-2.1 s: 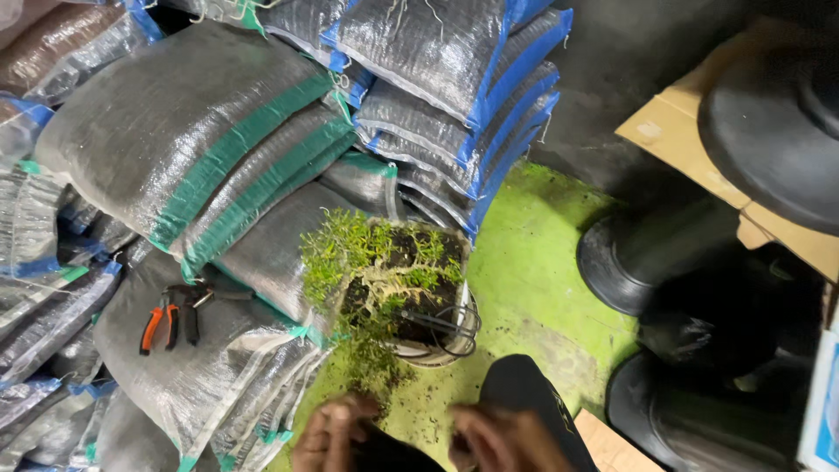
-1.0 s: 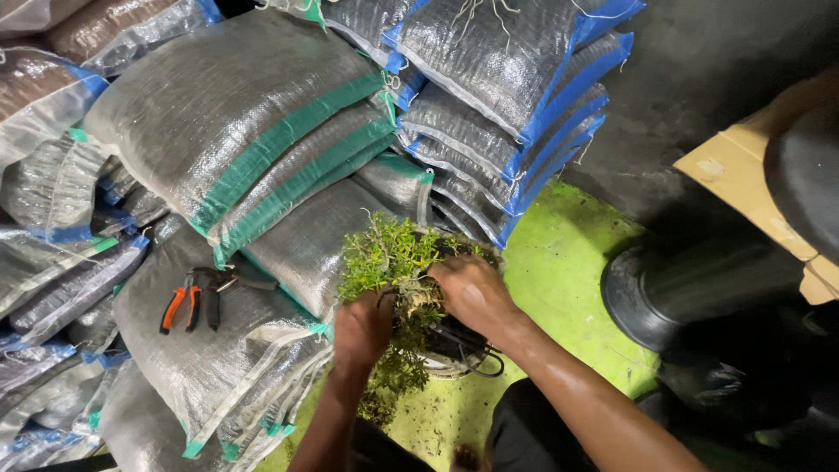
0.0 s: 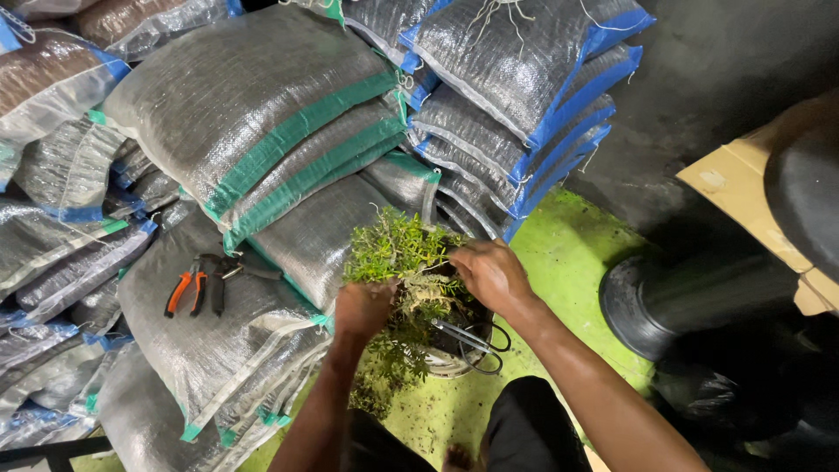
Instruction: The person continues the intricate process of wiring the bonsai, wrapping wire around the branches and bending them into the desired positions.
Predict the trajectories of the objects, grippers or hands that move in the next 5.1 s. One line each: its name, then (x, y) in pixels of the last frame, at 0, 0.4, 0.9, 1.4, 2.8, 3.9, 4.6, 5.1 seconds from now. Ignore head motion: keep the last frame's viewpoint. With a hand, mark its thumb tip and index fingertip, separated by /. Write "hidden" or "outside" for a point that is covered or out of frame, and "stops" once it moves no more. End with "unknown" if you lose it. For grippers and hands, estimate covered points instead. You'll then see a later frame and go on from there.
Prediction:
thin silver bonsai wire: (422, 271) (424, 271) (416, 274) (419, 278) (422, 303) (411, 288) (426, 275) (431, 275)
left hand: (392, 296)/(388, 308) (396, 295)/(390, 306) (391, 291)/(387, 296) (407, 292)/(387, 308) (408, 294)/(414, 296) (407, 293)/(415, 290) (414, 303)/(420, 297) (416, 297)/(411, 300)
right hand: (456, 266)/(453, 267) (466, 267)/(455, 267) (457, 271)/(437, 272) (461, 277)/(434, 279) (437, 325)/(428, 329) (419, 293)/(417, 286) (447, 282)/(442, 275) (454, 280)/(441, 273)

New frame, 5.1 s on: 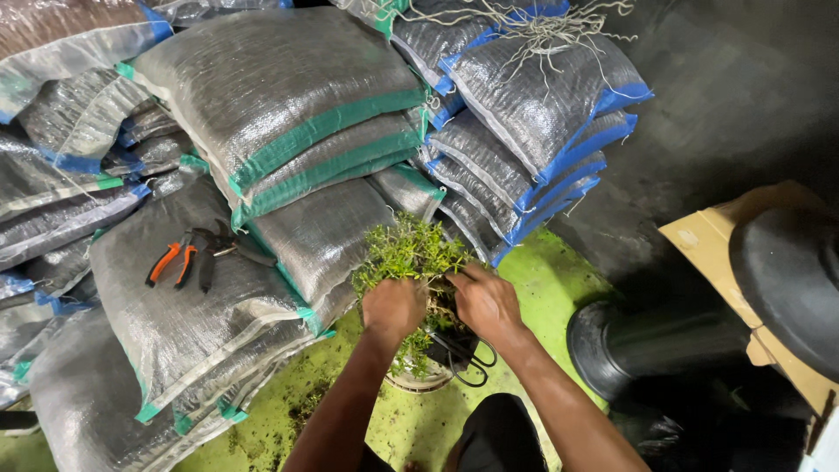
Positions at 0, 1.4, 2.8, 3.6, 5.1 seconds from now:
thin silver bonsai wire: (439, 282) (446, 307) (433, 288) stops
left hand: (423, 300)/(415, 303) (414, 305)/(428, 286) (411, 304)/(417, 310) (412, 303)/(426, 298) (411, 305)/(428, 297)
right hand: (461, 290)/(449, 282) (473, 335)/(463, 327) (445, 292)/(439, 300) (442, 300)/(443, 283) (444, 299)/(458, 310)

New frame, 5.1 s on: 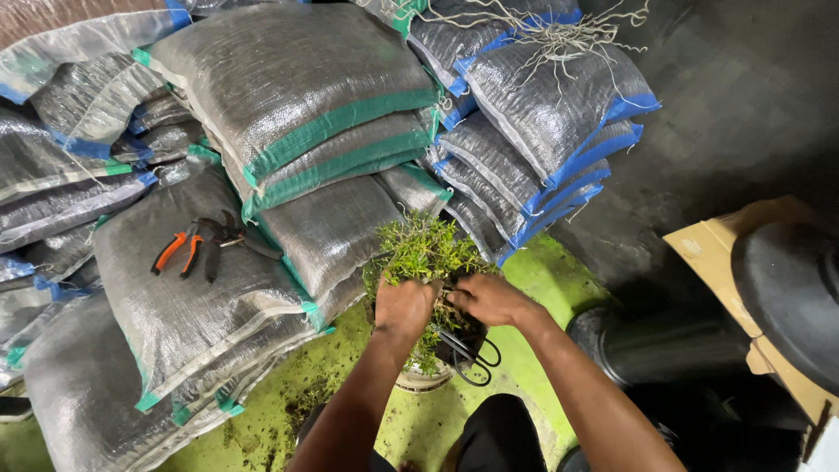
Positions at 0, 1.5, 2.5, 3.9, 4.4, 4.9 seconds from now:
thin silver bonsai wire: (444, 291) (447, 292) (423, 296) (426, 298) (430, 302) (432, 306)
left hand: (419, 303)/(435, 296) (424, 300)/(435, 297) (416, 308)/(417, 301) (421, 314)/(425, 311) (428, 286)/(422, 318) (421, 285)/(424, 306)
right hand: (452, 298)/(466, 310) (457, 297)/(454, 300) (430, 296)/(428, 294) (436, 301)/(429, 297) (415, 324)/(430, 325) (438, 326)/(435, 328)

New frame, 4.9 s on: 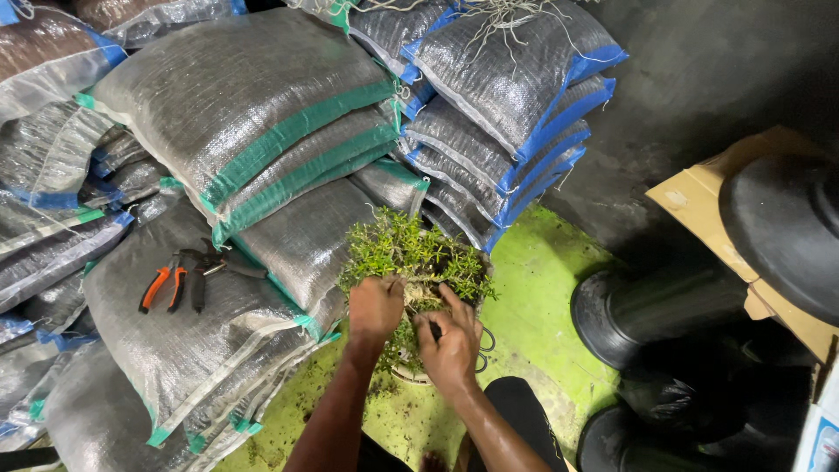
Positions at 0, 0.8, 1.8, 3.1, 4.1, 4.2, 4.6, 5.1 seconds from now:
thin silver bonsai wire: (413, 302) (419, 291) (396, 302) (420, 326) (417, 310) (418, 309) (419, 312) (424, 301)
left hand: (399, 282)/(405, 303) (412, 293)/(407, 307) (400, 286)/(396, 309) (407, 293)/(397, 303) (404, 294)/(402, 308) (403, 292)/(402, 307) (408, 291)/(405, 305) (416, 292)/(407, 304)
right hand: (422, 320)/(419, 323) (440, 296)/(436, 295) (393, 339)/(393, 307) (407, 332)/(406, 336) (430, 323)/(424, 323) (433, 321)/(423, 316) (424, 317)/(439, 319) (436, 315)/(432, 312)

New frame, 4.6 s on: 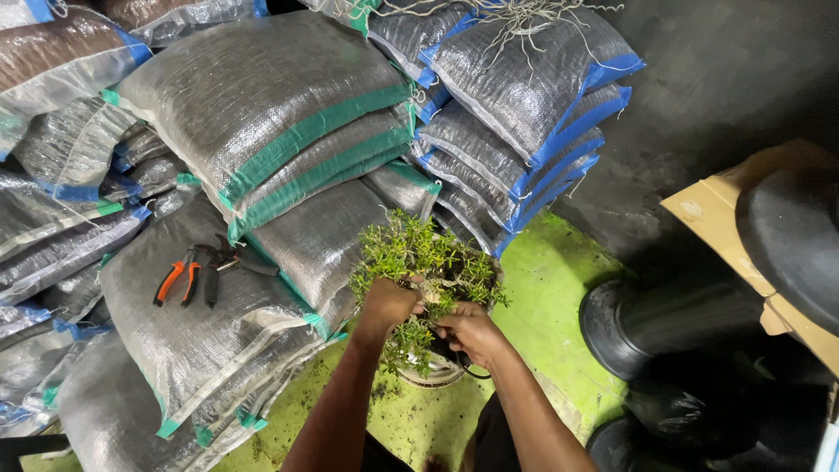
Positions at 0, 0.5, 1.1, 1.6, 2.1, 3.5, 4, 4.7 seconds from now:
thin silver bonsai wire: (430, 315) (435, 304) (437, 295) (423, 305) (426, 296) (426, 298) stops
right hand: (435, 319)/(449, 322) (446, 318)/(443, 315) (445, 311)/(445, 295) (425, 324)/(441, 293) (442, 305)/(438, 314) (433, 304)/(438, 322) (427, 303)/(435, 311) (422, 304)/(433, 311)

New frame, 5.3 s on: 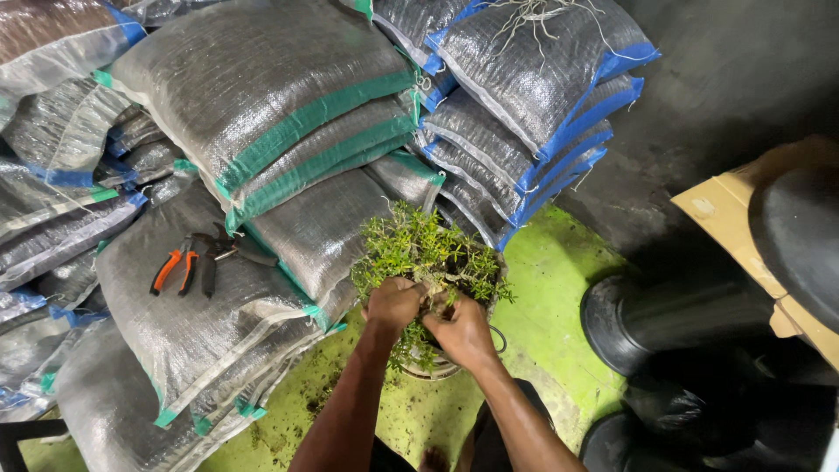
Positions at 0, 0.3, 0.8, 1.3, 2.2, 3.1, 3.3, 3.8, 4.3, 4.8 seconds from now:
left hand: (422, 288)/(424, 301) (422, 287)/(425, 302) (426, 290)/(427, 298) (431, 312)/(421, 291) (420, 306)/(432, 304) (421, 301)/(430, 300) (425, 300)/(430, 297) (419, 307)/(430, 305) (423, 295)/(424, 311) (419, 287)/(424, 297)
right hand: (428, 321)/(435, 327) (435, 323)/(437, 315) (439, 321)/(433, 304) (443, 312)/(437, 306) (433, 322)/(438, 312) (439, 325)/(438, 315) (438, 320)/(440, 321) (451, 315)/(449, 319) (439, 300)/(443, 315) (439, 302)/(450, 315)

